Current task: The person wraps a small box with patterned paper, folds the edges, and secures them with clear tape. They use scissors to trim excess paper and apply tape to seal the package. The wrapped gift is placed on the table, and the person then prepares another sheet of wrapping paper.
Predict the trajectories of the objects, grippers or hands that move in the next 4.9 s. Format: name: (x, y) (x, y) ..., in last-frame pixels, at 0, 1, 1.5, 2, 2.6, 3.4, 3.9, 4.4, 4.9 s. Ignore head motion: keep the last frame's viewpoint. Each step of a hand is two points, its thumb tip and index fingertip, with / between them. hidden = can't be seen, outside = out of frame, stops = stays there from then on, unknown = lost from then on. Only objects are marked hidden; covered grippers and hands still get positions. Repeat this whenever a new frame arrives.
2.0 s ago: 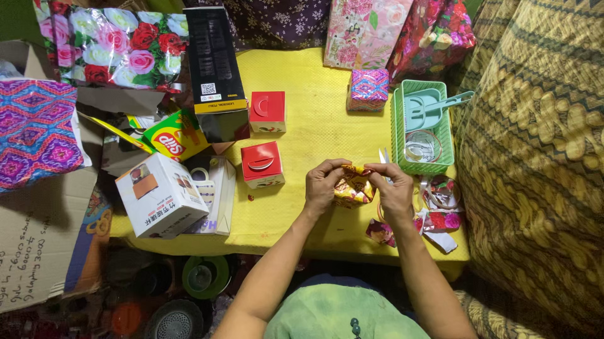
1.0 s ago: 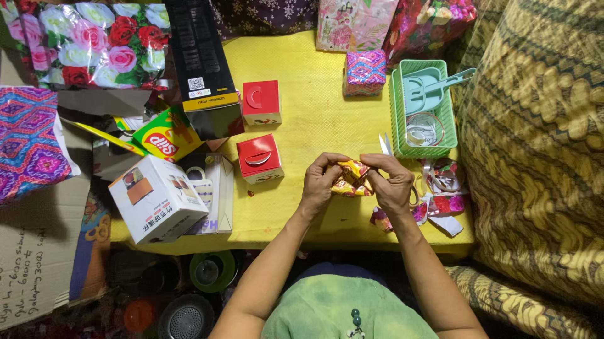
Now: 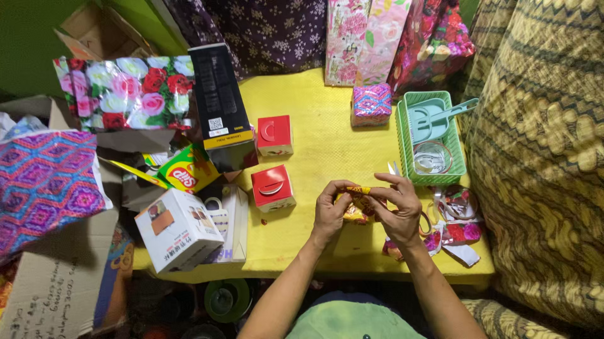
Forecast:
box wrapped in yellow and red patterned paper: (358, 204) (371, 210) (365, 211) (364, 209) (362, 208) (364, 209) (363, 201) stops
left hand: (350, 194)/(354, 188) (363, 199)/(365, 191) (355, 196)/(355, 190) (355, 193)/(354, 191) (353, 194)/(353, 194) (347, 201)/(356, 192) (346, 195)/(355, 191) (348, 193)/(353, 192) (366, 216)/(356, 192)
right hand: (371, 200)/(372, 190) (375, 197)/(376, 192) (371, 197)/(371, 191) (364, 202)/(367, 190) (371, 198)/(369, 191) (379, 201)/(368, 191) (382, 201)/(367, 191) (372, 206)/(368, 202) (371, 205)/(378, 203)

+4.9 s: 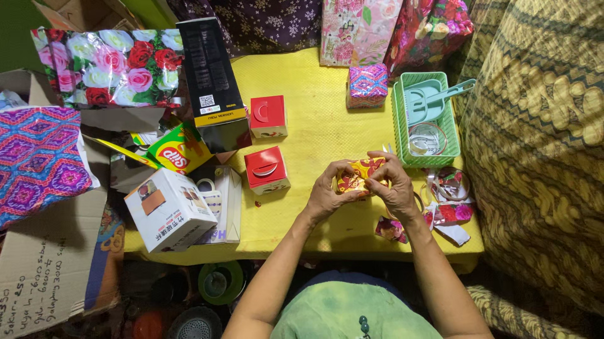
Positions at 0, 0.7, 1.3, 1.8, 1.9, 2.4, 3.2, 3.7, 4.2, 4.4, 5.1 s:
box wrapped in yellow and red patterned paper: (361, 178) (358, 181) (345, 178) (347, 168) (348, 169) (350, 178) (343, 172) (347, 174) (354, 170) stops
left hand: (361, 194)/(352, 171) (357, 201)/(353, 169) (338, 190)/(341, 165) (342, 192)/(341, 156) (346, 186)/(345, 156) (339, 184)/(337, 156) (312, 165)/(304, 157) (319, 167)/(312, 161) (370, 192)/(359, 161) (369, 187)/(358, 160) (377, 185)/(378, 166)
right hand: (366, 184)/(373, 182) (366, 202)/(368, 182) (353, 191)/(354, 176) (355, 182)/(357, 160) (355, 180)/(356, 159) (360, 189)/(365, 147) (362, 181)/(386, 149) (374, 181)/(388, 154) (380, 181)/(383, 163) (422, 178)/(420, 168) (428, 160)/(428, 152)

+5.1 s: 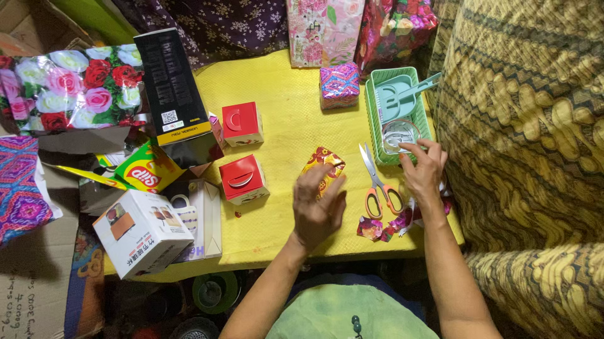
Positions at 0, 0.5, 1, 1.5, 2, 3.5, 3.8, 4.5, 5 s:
orange-handled scissors: (375, 180) (375, 180) (375, 180) (375, 180) (375, 180) (376, 177) (389, 191) (389, 172) (386, 175)
strip of clear tape: hidden (396, 146) (383, 170) (374, 183) (392, 181) (367, 163) stops
left hand: (345, 191)/(342, 173) (376, 201)/(377, 186) (365, 174)/(367, 164) (370, 184)/(370, 184) (367, 179)/(368, 180) (359, 160)/(361, 155) (362, 159)/(363, 154) (360, 155)/(361, 156) (361, 160)/(360, 159)
right hand: (402, 157)/(402, 149) (391, 150)/(398, 147) (393, 174)/(391, 173) (381, 185)/(388, 180) (406, 179)/(418, 183) (377, 203)/(387, 188) (394, 212)/(396, 199) (388, 183)/(383, 177) (381, 193)/(389, 181)

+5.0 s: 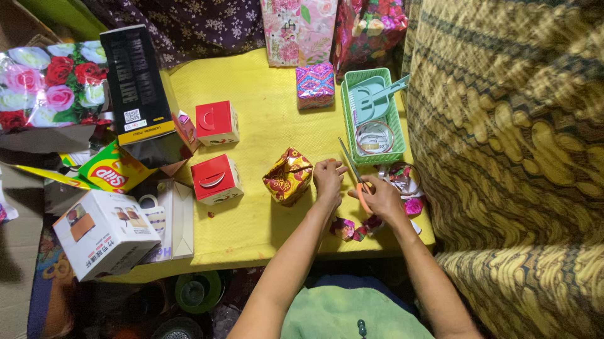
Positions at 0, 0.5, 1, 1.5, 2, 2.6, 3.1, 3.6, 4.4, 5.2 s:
box wrapped in yellow and red patterned paper: (288, 176) (288, 176) (288, 176) (284, 175) (290, 178) (277, 195) stops
orange-handled scissors: (357, 176) (338, 184) stops
strip of clear tape: (346, 165) (347, 176) (351, 182) (320, 182) (300, 175) (274, 190) (270, 192) (271, 192) (273, 193) (276, 183)
left hand: (335, 162)/(334, 159) (337, 178)/(341, 171) (336, 191)/(344, 180) (302, 205)/(292, 184) (288, 201)/(281, 177) (271, 212)/(273, 195) (272, 215)/(265, 197) (271, 218)/(264, 198) (272, 216)/(270, 189) (273, 212)/(262, 179)
right hand: (353, 194)/(362, 182) (352, 183)/(357, 166) (362, 180)/(362, 176) (331, 189)/(330, 187) (307, 182)/(308, 179) (281, 199)/(281, 194) (278, 200)/(275, 194) (276, 197)/(270, 172) (277, 198)/(280, 194) (283, 198)/(279, 179)

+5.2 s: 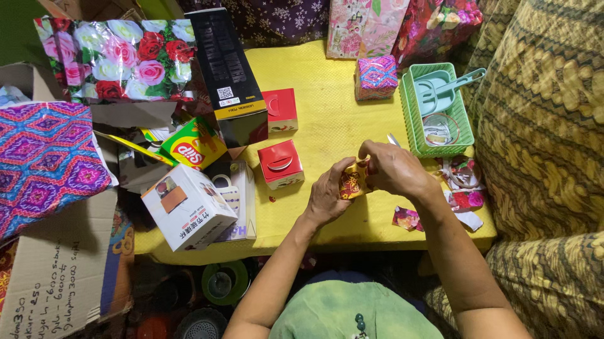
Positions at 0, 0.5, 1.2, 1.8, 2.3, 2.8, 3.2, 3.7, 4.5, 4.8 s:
box wrapped in yellow and red patterned paper: (356, 179) (358, 178) (362, 170) (369, 173) (369, 175) (370, 176) (370, 174) (370, 174) (362, 166) (361, 166)
strip of clear tape: (362, 165) (361, 168) (384, 184) (379, 173) (379, 175) (380, 178) (383, 177) (392, 178) (377, 162) (373, 164)
left hand: (352, 194)/(351, 160) (353, 191)/(351, 161) (353, 193)/(350, 164) (368, 188)/(369, 172) (372, 193)/(371, 174) (369, 194)/(370, 174) (379, 188)/(383, 168) (368, 185)/(376, 168) (358, 187)/(370, 162) (361, 184)/(374, 162)
right hand: (368, 180)/(366, 161) (371, 176)/(365, 163) (387, 193)/(391, 189) (387, 171)/(388, 175) (380, 174)/(387, 178) (400, 173)/(390, 177) (403, 173)/(392, 176) (410, 174)/(403, 181) (386, 158)/(387, 158) (378, 165)/(386, 157)

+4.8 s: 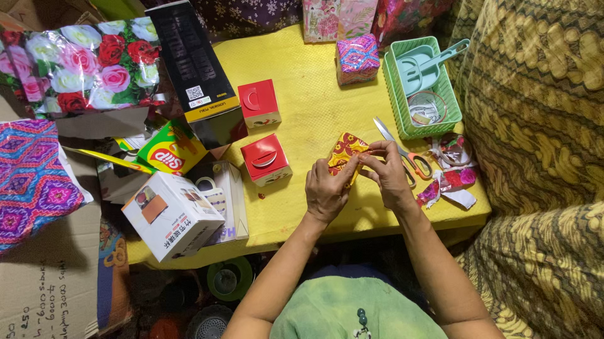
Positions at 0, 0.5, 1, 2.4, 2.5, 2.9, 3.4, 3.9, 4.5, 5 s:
box wrapped in yellow and red patterned paper: (346, 158) (347, 159) (342, 158) (344, 169) (343, 170) (348, 167) (347, 175) (352, 141) (313, 46) (291, 14)
left hand: (347, 177)/(357, 154) (342, 180)/(341, 145) (339, 179)/(337, 145) (320, 169)/(305, 144) (323, 168)/(306, 144) (320, 179)/(314, 161) (322, 182)/(308, 160) (330, 161)/(307, 130) (288, 67)/(268, 51) (284, 28)/(258, 9)
right hand: (364, 156)/(372, 146) (360, 159)/(370, 145) (365, 161)/(368, 143) (356, 200)/(344, 161) (351, 196)/(353, 151) (382, 181)/(388, 150) (372, 183)/(383, 159) (383, 158)/(401, 132) (346, 75)/(352, 41) (321, 65)/(330, 34)

